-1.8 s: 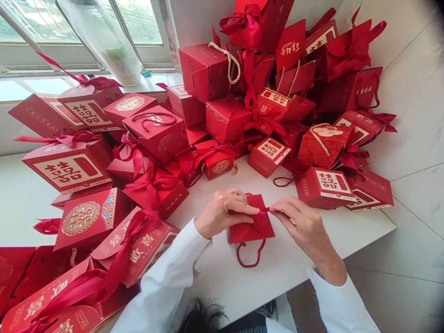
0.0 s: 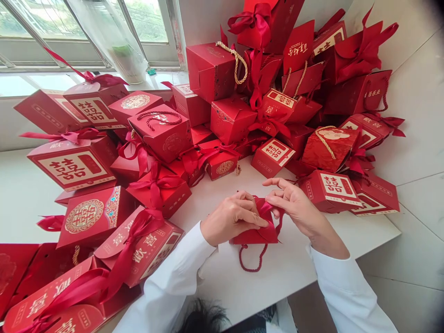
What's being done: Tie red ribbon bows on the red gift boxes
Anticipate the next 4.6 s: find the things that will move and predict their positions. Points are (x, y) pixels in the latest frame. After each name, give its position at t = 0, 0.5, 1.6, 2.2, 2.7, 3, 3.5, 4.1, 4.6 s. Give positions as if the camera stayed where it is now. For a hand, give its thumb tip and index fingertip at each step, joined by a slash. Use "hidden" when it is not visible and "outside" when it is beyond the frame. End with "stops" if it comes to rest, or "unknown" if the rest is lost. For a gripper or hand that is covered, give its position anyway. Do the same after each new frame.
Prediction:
small red gift box with cord handles: (255, 226) (257, 224) (254, 222) (253, 222) (253, 221) (253, 222) (253, 221) (251, 217) (251, 213)
red satin ribbon: (266, 211) (262, 209) (258, 212) (259, 214) (256, 217) (255, 216) (254, 211) (252, 213) (252, 208)
left hand: (263, 225)/(270, 231) (259, 217)/(256, 206) (253, 214)/(261, 205) (253, 217)/(260, 205) (252, 215)/(253, 206) (254, 217)/(251, 205) (248, 214)/(248, 200) (231, 210)/(235, 196) (231, 206)/(230, 199)
right hand: (265, 196)/(265, 186) (264, 203)/(264, 190) (258, 213)/(252, 212) (261, 215)/(258, 217) (260, 217)/(259, 220) (261, 218)/(259, 217) (256, 215)/(252, 205) (265, 204)/(268, 192) (270, 201)/(277, 189)

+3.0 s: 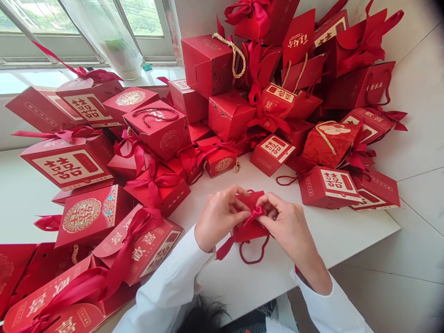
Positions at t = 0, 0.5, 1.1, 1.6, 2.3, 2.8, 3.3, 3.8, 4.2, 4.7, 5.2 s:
small red gift box with cord handles: (252, 219) (252, 218) (251, 214) (250, 210) (249, 212) (243, 208) (248, 212) stops
red satin ribbon: (255, 214) (253, 209) (251, 210) (251, 206) (245, 204) (248, 208) stops
left hand: (253, 214)/(250, 202) (247, 211)/(247, 198) (230, 208)/(234, 194) (230, 203)/(229, 196) unknown
right hand: (260, 216)/(258, 214) (256, 213)/(251, 202) (265, 201)/(267, 189) (269, 198)/(276, 186) (247, 202)/(245, 199) (244, 191)/(240, 198) (259, 200)/(254, 195) (261, 202)/(257, 204) (255, 203)/(252, 206) (258, 202)/(253, 205) (255, 205)/(253, 202)

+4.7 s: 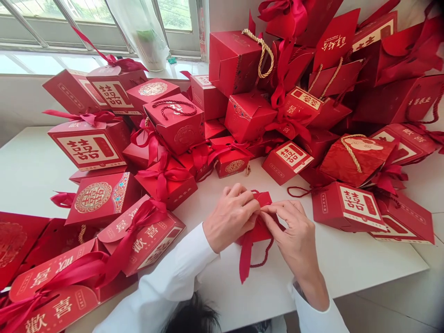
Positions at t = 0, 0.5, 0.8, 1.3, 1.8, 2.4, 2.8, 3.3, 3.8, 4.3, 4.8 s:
left hand: (254, 207)/(254, 216) (255, 212)/(252, 216) (256, 226)/(255, 234) (253, 220)/(253, 227) (253, 219)/(253, 230) (251, 217)/(251, 227) (247, 216)/(247, 225) (248, 216)/(250, 226) stops
right hand: (267, 211)/(261, 213) (264, 214)/(262, 210) (266, 217)/(266, 221) (263, 220)/(261, 224) (265, 224)/(261, 227) (269, 217)/(264, 223) (268, 217)/(264, 222) (283, 216)/(281, 211) (275, 222)/(274, 223) (274, 211)/(278, 219) (275, 219)/(275, 218)

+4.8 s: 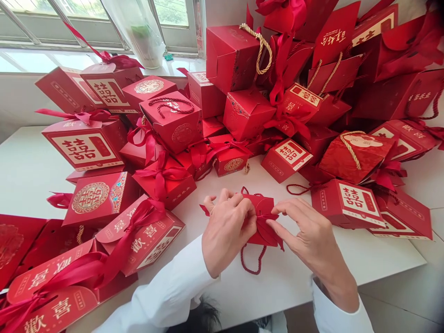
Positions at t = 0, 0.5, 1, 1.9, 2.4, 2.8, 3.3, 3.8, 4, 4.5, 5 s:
small red gift box with cord handles: (258, 221) (257, 221) (258, 221) (257, 221) (256, 220) (256, 221) (255, 221) (251, 220) stops
red satin ribbon: (262, 218) (260, 217) (263, 216) (262, 215) (262, 212) (264, 213) (262, 212) (254, 215) stops
left hand: (248, 214)/(250, 222) (247, 214)/(250, 222) (248, 214)/(251, 224) (246, 215)/(249, 224) (245, 214)/(248, 222) (262, 217)/(256, 218) (253, 215)/(252, 221) (242, 194)/(242, 192) (246, 199)/(242, 196) (243, 200)/(232, 210) (242, 197)/(230, 210)
right hand: (274, 217)/(274, 216) (273, 214)/(270, 217) (281, 212)/(274, 212) (278, 213)/(270, 207) (280, 210)/(274, 212) (279, 209)/(274, 210) (277, 210)/(272, 207) (275, 207)/(272, 202) (273, 207)/(267, 203) (278, 206)/(270, 206) (277, 207)/(272, 202)

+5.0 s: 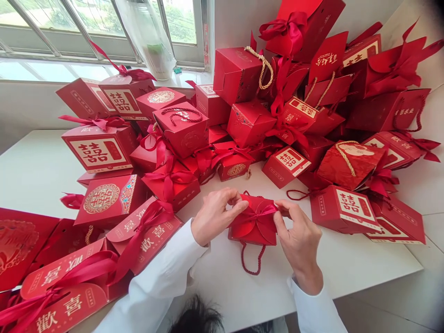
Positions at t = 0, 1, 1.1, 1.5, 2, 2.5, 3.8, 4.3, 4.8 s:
small red gift box with cord handles: (253, 221) (252, 220) (251, 219) (256, 214) (261, 211) stops
red satin ribbon: (255, 216) (256, 213) (255, 213) (258, 210) (260, 209) (260, 209) (258, 207) stops
left hand: (246, 200)/(235, 212) (243, 201)/(251, 203) (243, 200)/(251, 205) (247, 210)/(249, 208) (250, 210)/(247, 209) (248, 213)/(251, 206) (250, 197)/(255, 200) (246, 193)/(252, 194) (242, 193)/(246, 197)
right hand: (279, 209)/(275, 205) (244, 237)/(235, 225) (244, 235)/(233, 226) (265, 235)/(247, 236) (260, 236)/(252, 232) (265, 232)/(256, 228) (266, 203)/(267, 206) (270, 204)/(270, 209) (270, 203)/(272, 212)

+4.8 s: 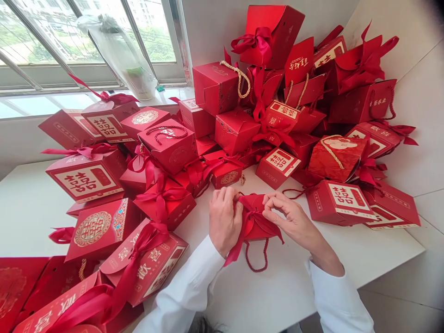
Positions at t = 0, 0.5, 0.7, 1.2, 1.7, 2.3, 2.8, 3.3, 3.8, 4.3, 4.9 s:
small red gift box with cord handles: (256, 218) (254, 219) (254, 219) (254, 220) (253, 222) (252, 222) (252, 222) (249, 221) (249, 223) (250, 222) (243, 228)
red satin ribbon: (252, 213) (251, 214) (252, 214) (260, 215) (258, 216) (256, 215) (256, 214) (250, 215) (251, 220) (250, 218) (244, 229)
left hand: (237, 202)/(241, 206) (233, 200)/(239, 206) (236, 206)/(247, 206) (257, 214)/(256, 217) (254, 214)/(253, 219) (252, 215)/(251, 219) (251, 216)/(251, 219) (244, 204)/(241, 204) (240, 213)/(245, 218) (237, 211)/(244, 213) (244, 253)/(239, 274)
right hand: (265, 209)/(269, 217) (264, 211)/(270, 220) (265, 208)/(269, 218) (263, 207)/(266, 216) (260, 210)/(269, 217) (255, 205)/(264, 212) (254, 203)/(265, 206) (262, 195)/(258, 191) (261, 237)/(253, 233) (253, 280)/(257, 286) (256, 219)/(245, 219)

